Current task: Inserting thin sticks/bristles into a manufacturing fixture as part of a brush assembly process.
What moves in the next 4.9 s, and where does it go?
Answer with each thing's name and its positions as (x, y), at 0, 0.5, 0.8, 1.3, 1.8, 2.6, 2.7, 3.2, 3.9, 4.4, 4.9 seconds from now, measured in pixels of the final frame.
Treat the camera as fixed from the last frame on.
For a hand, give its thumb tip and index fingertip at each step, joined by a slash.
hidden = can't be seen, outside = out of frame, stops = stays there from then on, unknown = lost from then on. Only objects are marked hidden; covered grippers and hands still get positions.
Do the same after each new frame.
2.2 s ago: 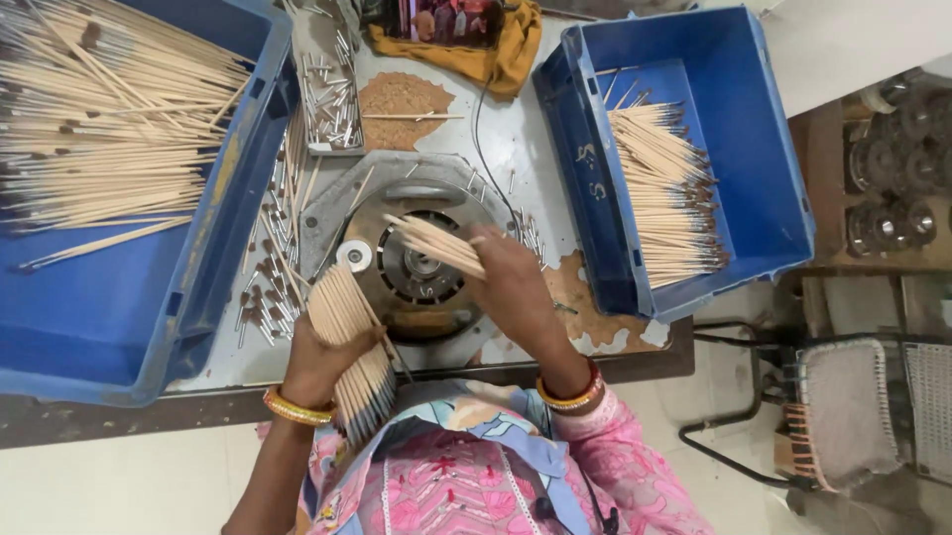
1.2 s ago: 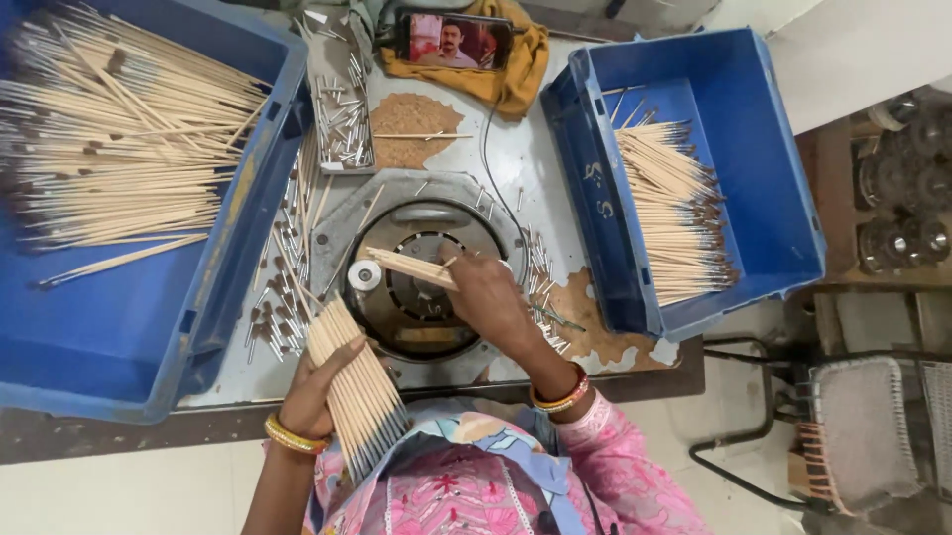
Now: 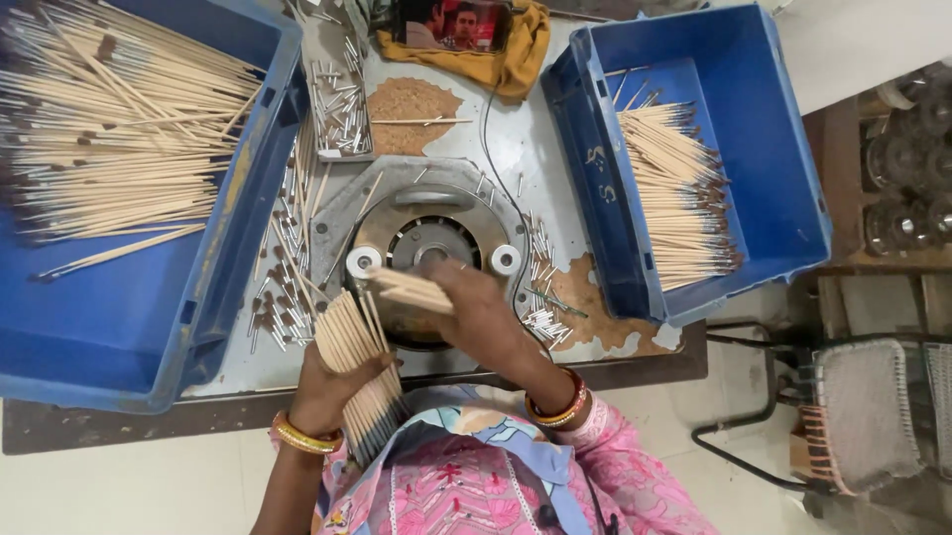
wide bundle of wooden-handled brushes: (359, 372) (356, 376) (359, 375) (361, 380) (369, 363) (387, 375) (384, 374) (118, 223) (122, 268) hidden hidden
slim bundle of wooden-handled brushes: (424, 294) (430, 265) (434, 290) (431, 266) (456, 262) (444, 278) (438, 277) (474, 319) (422, 344) (429, 358) (431, 364)
left hand: (384, 359)/(378, 336) (354, 341)/(359, 332) (383, 355)/(377, 332) (362, 334)/(370, 322) (392, 355)/(394, 335) (416, 362)/(409, 329) (415, 362)/(408, 325) (150, 166)/(155, 162) (419, 393)/(421, 311) (448, 357)/(460, 345) (436, 389)/(443, 367)
right hand: (446, 296)/(428, 261) (459, 278)/(447, 244) (443, 296)/(429, 258) (464, 275)/(448, 242) (438, 298)/(438, 297) (419, 303)/(437, 309) (416, 303)/(432, 309) (450, 326)/(449, 320) (446, 355)/(435, 324) (405, 306)/(389, 295) (439, 369)/(435, 360)

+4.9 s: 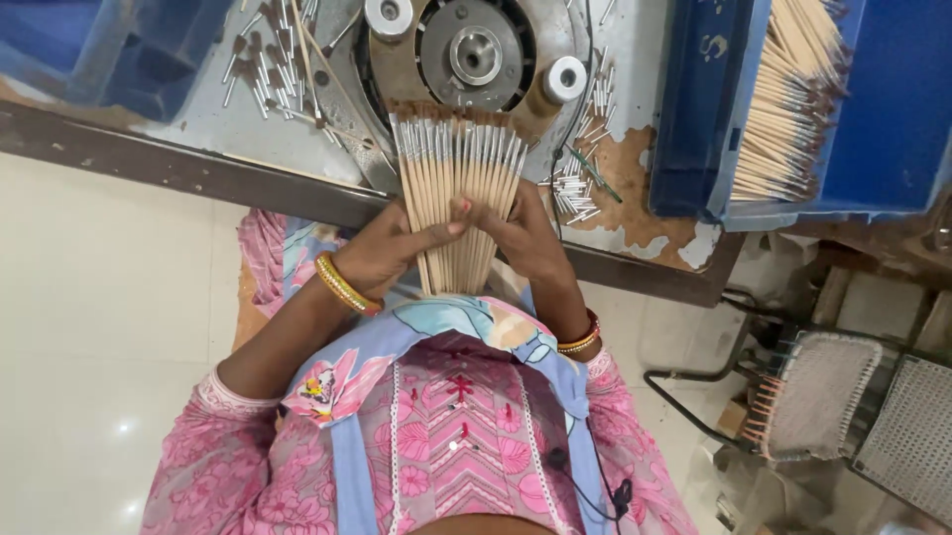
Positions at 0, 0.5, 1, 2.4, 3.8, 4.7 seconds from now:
slim bundle of wooden-handled brushes: (455, 198) (465, 198) (466, 196) (464, 191) (455, 181) (517, 197)
left hand: (456, 227)/(468, 205) (461, 237)/(473, 206) (454, 240)/(471, 214) (459, 243)/(466, 208) (476, 238)/(473, 196) (501, 272)/(519, 234)
right hand: (463, 206)/(458, 195) (469, 210)/(473, 183) (465, 215)/(467, 186) (464, 218)/(468, 183) (491, 177)/(476, 163) (496, 218)/(513, 150)

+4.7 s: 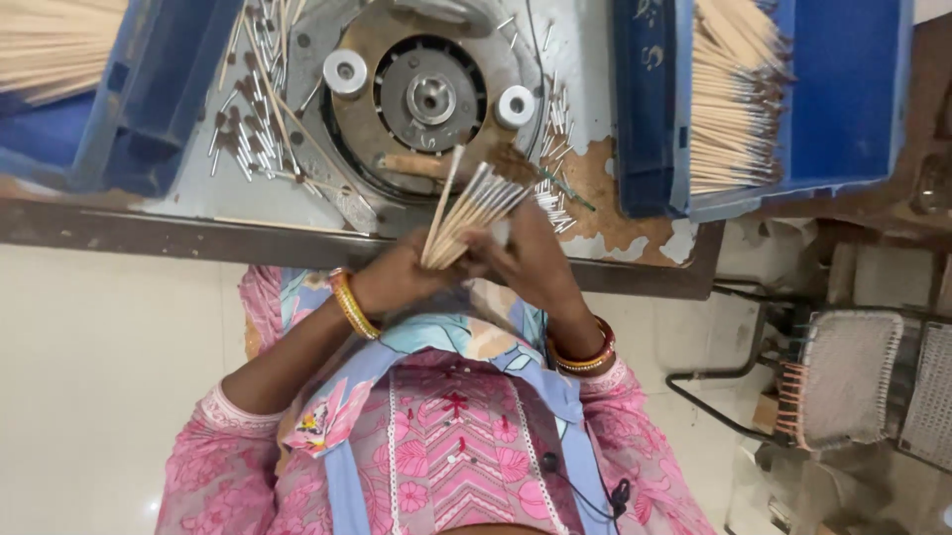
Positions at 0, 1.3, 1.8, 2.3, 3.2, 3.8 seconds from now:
slim bundle of wooden-handled brushes: (476, 213) (799, 29) hidden hidden hidden hidden
left hand: (473, 286)/(487, 247) (233, 166)/(245, 131) outside unknown
right hand: (453, 235)/(462, 170) (744, 90)/(742, 61) (731, 163)/(739, 152) (724, 165)/(730, 157) (727, 172)/(731, 159) (725, 173)/(733, 170)

